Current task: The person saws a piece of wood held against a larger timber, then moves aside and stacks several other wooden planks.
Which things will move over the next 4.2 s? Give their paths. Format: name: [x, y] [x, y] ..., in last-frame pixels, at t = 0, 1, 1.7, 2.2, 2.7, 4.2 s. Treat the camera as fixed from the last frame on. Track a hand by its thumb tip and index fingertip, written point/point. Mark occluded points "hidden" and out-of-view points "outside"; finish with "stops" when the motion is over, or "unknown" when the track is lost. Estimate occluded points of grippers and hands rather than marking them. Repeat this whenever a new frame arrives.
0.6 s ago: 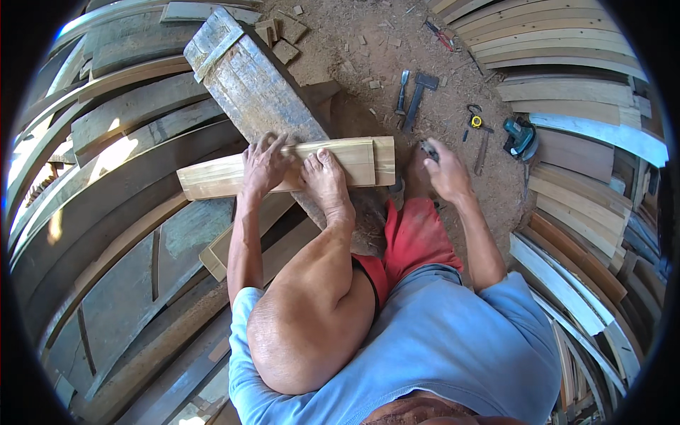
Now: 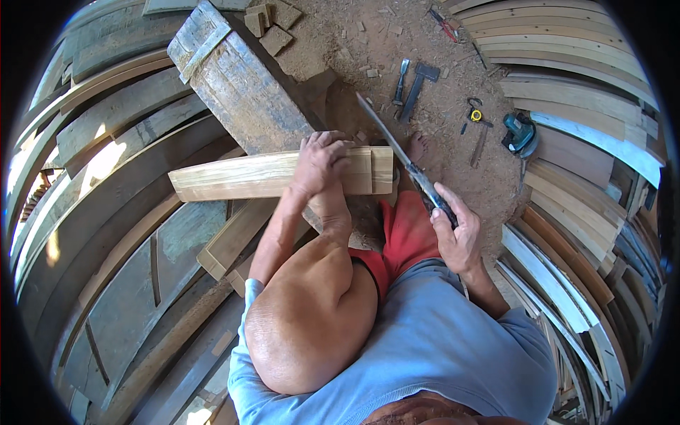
hand saw with black handle: [408, 163] [391, 170] [378, 156] [387, 170] [393, 178] [377, 156]
right hand: [439, 210]/[438, 185] [428, 209]/[427, 188] [412, 193]/[409, 174] [422, 207]/[418, 188] [427, 219]/[423, 198] [414, 203]/[409, 176]

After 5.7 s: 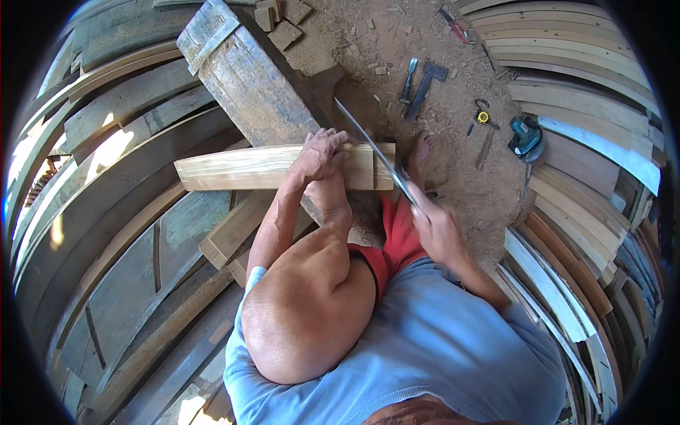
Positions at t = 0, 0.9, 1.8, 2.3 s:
hand saw with black handle: [385, 161] [378, 150] [434, 127] [451, 147]
light wooden plank with tenon end: [284, 168] [286, 165] [284, 159] [294, 129]
left hand: [345, 154]/[352, 142] [345, 155]/[352, 142] [275, 171]/[274, 140] [299, 145]/[294, 103]
right hand: [418, 209]/[414, 182] [412, 204]/[409, 180] [445, 175]/[441, 158] [458, 195]/[456, 177]

